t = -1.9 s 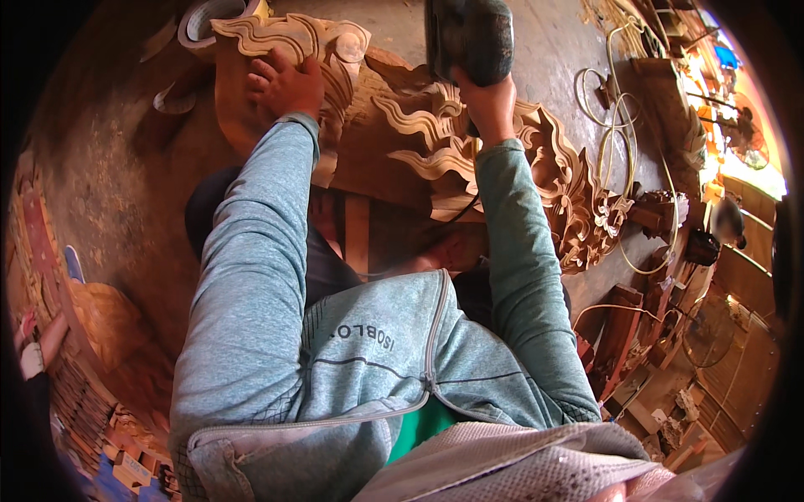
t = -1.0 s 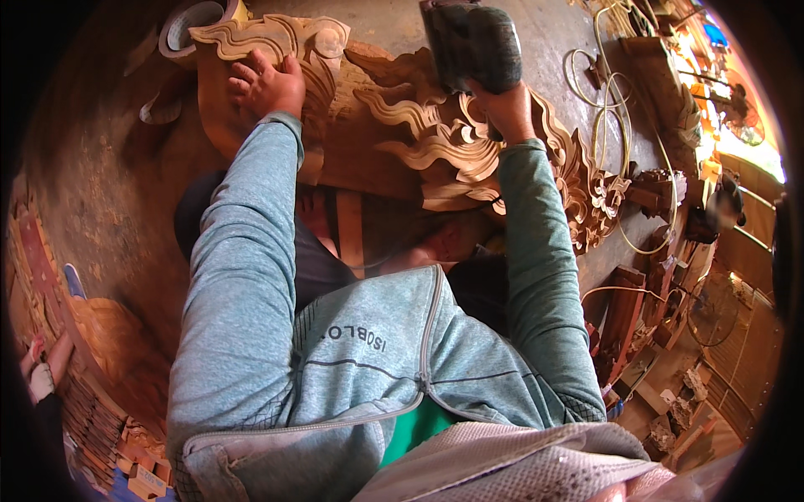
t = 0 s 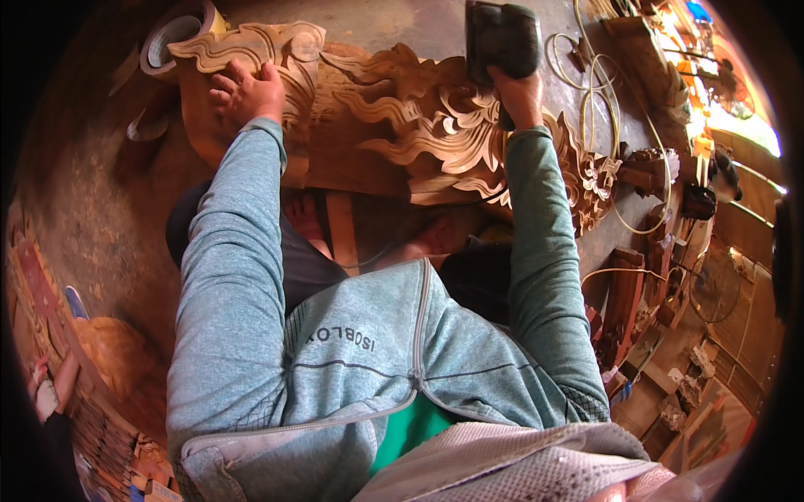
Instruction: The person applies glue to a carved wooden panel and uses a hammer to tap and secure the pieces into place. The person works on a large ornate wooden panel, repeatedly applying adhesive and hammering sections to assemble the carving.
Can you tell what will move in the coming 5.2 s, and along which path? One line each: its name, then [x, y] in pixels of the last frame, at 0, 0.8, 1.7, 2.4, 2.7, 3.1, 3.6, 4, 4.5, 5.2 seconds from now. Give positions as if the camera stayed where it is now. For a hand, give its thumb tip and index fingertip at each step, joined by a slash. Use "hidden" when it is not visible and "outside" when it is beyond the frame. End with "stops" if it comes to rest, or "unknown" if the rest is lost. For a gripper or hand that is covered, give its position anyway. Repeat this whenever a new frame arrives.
dark handheld electric sander: [504, 41] [508, 46] [507, 42] [508, 41] [510, 41] [490, 59] [491, 64] [495, 58] [531, 108] [506, 91]
right hand: [488, 67]/[501, 64] [490, 68]/[502, 68] [492, 63]/[498, 67] [497, 65]/[505, 66] [500, 74]/[514, 63] [476, 85]/[495, 65] [473, 88]/[489, 66] [479, 84]/[499, 64] [536, 152]/[543, 152] [523, 134]/[534, 124]

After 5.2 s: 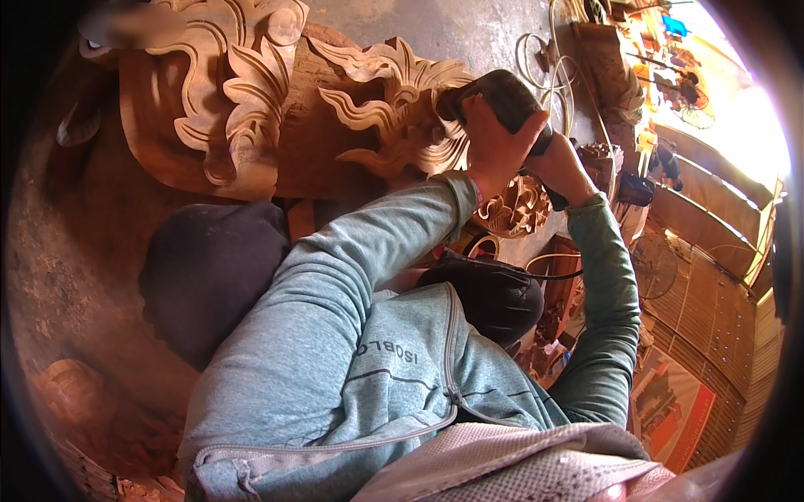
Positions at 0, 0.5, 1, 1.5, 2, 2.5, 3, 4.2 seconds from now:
dark handheld electric sander: [501, 107] [502, 109] [492, 113] [504, 115] [497, 107] [510, 108] [512, 99] [510, 66]
left hand: [541, 121]/[498, 98] [539, 125]/[488, 96] [518, 123]/[477, 98] [532, 127]/[498, 102] [516, 107]/[487, 96] [537, 112]/[505, 93] [544, 111]/[517, 89] [524, 60]/[523, 45]
right hand: [512, 154]/[520, 142] [513, 154]/[523, 141] [500, 158]/[513, 133] [505, 163]/[518, 142] [503, 153]/[514, 133] [507, 154]/[517, 147] [513, 140]/[523, 126] [482, 78]/[495, 73]

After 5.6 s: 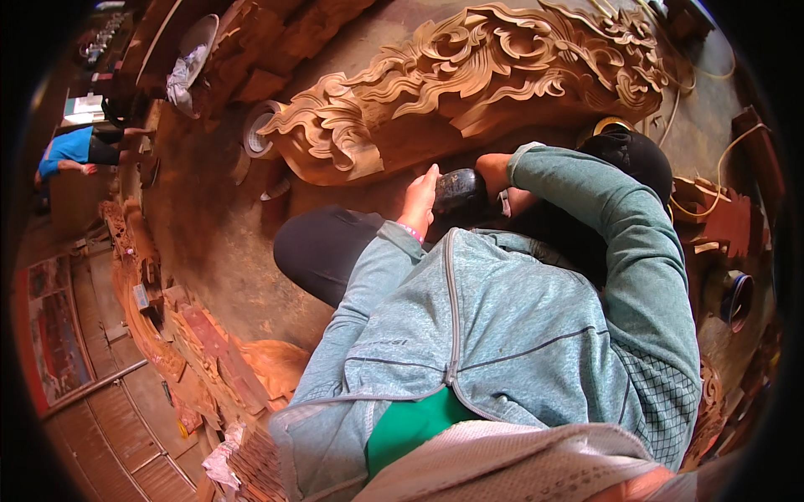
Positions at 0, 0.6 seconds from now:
right hand: [493, 205]/[483, 189] [467, 178]/[456, 161]

